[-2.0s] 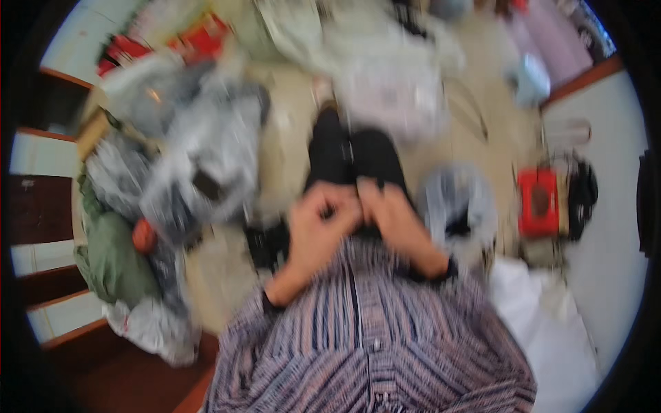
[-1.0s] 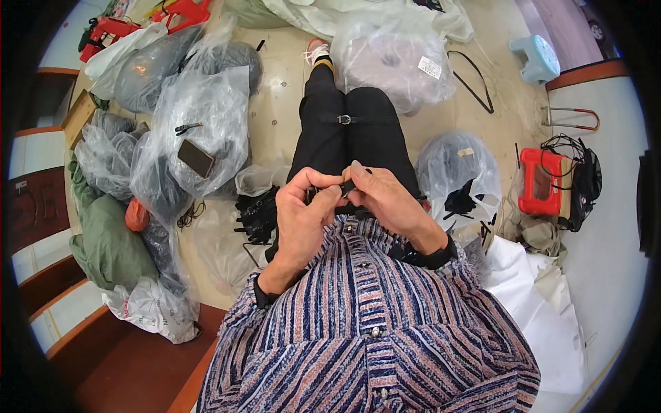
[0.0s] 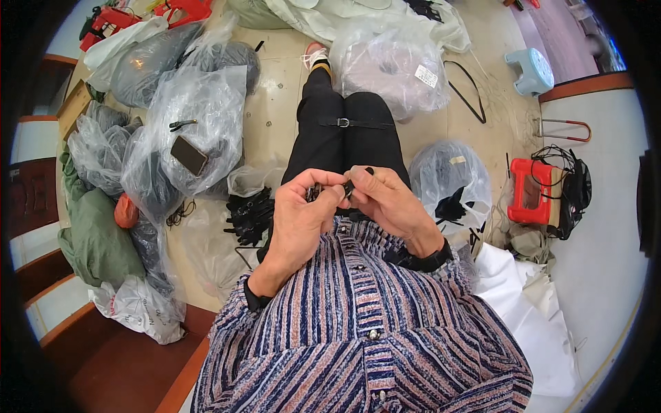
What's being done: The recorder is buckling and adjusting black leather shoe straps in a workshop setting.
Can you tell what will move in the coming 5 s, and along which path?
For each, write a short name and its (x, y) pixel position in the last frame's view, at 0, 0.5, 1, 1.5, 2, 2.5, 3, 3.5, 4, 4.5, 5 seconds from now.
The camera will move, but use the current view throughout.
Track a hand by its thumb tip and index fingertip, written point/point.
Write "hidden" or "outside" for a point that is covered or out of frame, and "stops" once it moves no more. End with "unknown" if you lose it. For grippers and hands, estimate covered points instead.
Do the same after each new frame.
left hand: (338, 187)/(342, 183) (340, 188)/(341, 184) (345, 185)/(345, 184) (341, 186)/(339, 185) (348, 191)/(348, 183) (336, 183)/(337, 186) (335, 191)/(335, 177) (337, 185)/(338, 181) (337, 196)/(341, 191) (339, 202)/(344, 197) (345, 210)/(347, 205)
right hand: (357, 166)/(363, 197) (359, 167)/(361, 198) (359, 168)/(368, 198) (351, 172)/(357, 199) (354, 198)/(357, 189) (351, 172)/(353, 186) (342, 204)/(353, 196) (353, 191)/(355, 201) (346, 207)/(354, 202) (347, 213)/(349, 201) (352, 217)/(355, 209)

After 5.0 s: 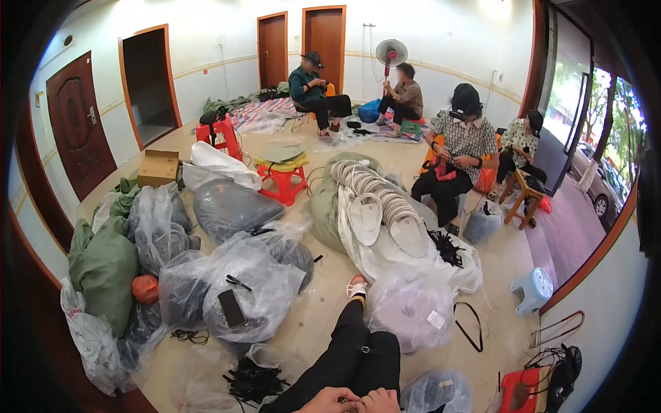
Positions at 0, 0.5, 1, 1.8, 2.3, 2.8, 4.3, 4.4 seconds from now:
left hand: (355, 402)/(357, 400) (351, 405)/(353, 401) (357, 389)/(366, 383) (357, 381)/(362, 378) (355, 395)/(359, 393) (354, 383)/(361, 379) (357, 389)/(361, 386) (357, 388)/(362, 385)
right hand: (360, 406)/(362, 403) (354, 408)/(359, 406) (361, 394)/(370, 390) (367, 386)/(372, 383) (357, 392)/(357, 393) (364, 389)/(369, 383) (373, 383)/(363, 391) (372, 383)/(363, 391)

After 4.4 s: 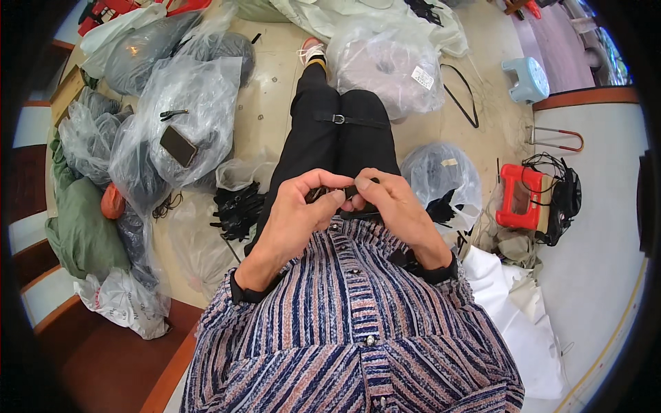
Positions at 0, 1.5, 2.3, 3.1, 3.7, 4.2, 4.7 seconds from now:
black leather strap with silver buckle: (350, 191) (325, 213) (318, 218) (323, 217) (326, 215) hidden hidden
left hand: (340, 194)/(346, 186) (333, 218)/(337, 205) (332, 225)/(332, 206) (339, 226)/(340, 216) (340, 216)/(337, 207) (328, 215)/(325, 202) (329, 216)/(322, 208)
right hand: (362, 181)/(351, 195) (346, 213)/(349, 225) (340, 224)/(345, 237) (341, 226)/(348, 240) (346, 215)/(350, 226) (320, 219)/(337, 210) (326, 212)/(331, 197)

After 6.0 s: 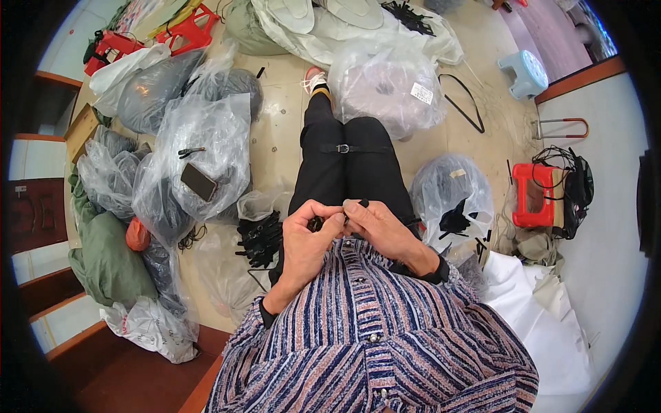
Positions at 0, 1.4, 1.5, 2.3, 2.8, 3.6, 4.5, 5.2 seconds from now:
black leather strap with silver buckle: (346, 214) (350, 221) (349, 222) (338, 236) (342, 227) (343, 229) (345, 237) (353, 220)
handful of metal buckles: (315, 223) (325, 237) (325, 237) (320, 237) (322, 239) (324, 237) (324, 237) (327, 232)
left hand: (339, 215)/(340, 214) (340, 234)/(340, 221) (340, 234)/(341, 221) (345, 233)/(346, 228) (350, 237)/(351, 231) (355, 241)/(350, 225) (350, 243)/(346, 229) (347, 225)/(348, 216)
right hand: (351, 199)/(354, 233) (347, 241)/(353, 236) (346, 242)/(352, 236) (348, 232)/(357, 228) (354, 227)/(358, 240) (357, 223)/(359, 239) (359, 239)/(360, 245) (352, 230)/(363, 227)

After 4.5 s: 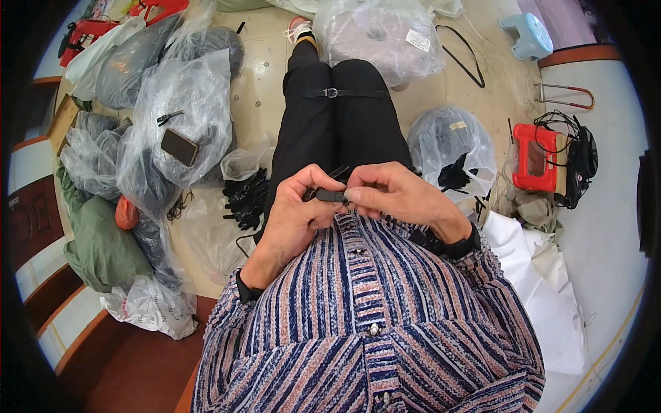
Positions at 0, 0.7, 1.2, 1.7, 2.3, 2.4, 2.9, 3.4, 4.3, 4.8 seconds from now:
black leather strap with silver buckle: (334, 195) (341, 175) (350, 179) (349, 178) (346, 180) (348, 180) (349, 187) (334, 193) (319, 168) (326, 173)
handful of metal buckles: (309, 195) (312, 189) (323, 188) (317, 187) (318, 190) (318, 191) (326, 199) (311, 198) (298, 175) hidden
left hand: (339, 202)/(335, 186) (335, 180)/(337, 170) (341, 179)/(345, 169) (343, 177)/(347, 169) (341, 183)/(343, 176) (341, 183)/(342, 176) (344, 195)/(344, 185) (340, 194)/(344, 178) (333, 174)/(333, 159) (341, 181)/(336, 160)
right hand: (350, 197)/(352, 204) (341, 186)/(355, 182) (348, 177)/(359, 182) (363, 166)/(362, 189) (360, 169)/(359, 191) (360, 169)/(359, 191) (349, 205)/(357, 199) (351, 196)/(357, 192) (344, 162)/(333, 158) (350, 166)/(351, 157)

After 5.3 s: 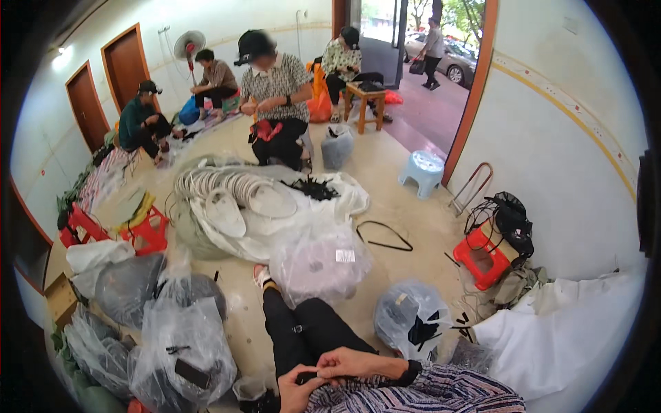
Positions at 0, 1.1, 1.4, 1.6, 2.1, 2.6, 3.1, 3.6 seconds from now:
black leather strap with silver buckle: (309, 376) (323, 384) (306, 359) (302, 337) stops
handful of metal buckles: hidden (305, 396) (289, 390) (279, 387) (256, 377) (286, 382) (297, 381) (302, 386)
left hand: (321, 377)/(320, 371) (318, 386)/(315, 384) (297, 362)/(296, 364) (295, 340)/(292, 345) (254, 364)/(257, 358) (279, 369)/(292, 362) (299, 368)/(308, 364) (296, 367)/(314, 368)
right hand: (319, 373)/(321, 377) (331, 382)/(335, 379) (321, 359)/(323, 353) (316, 335)/(317, 331) (316, 390)/(310, 386) (334, 369)/(331, 363) (327, 363)/(326, 355) (313, 371)/(312, 363)

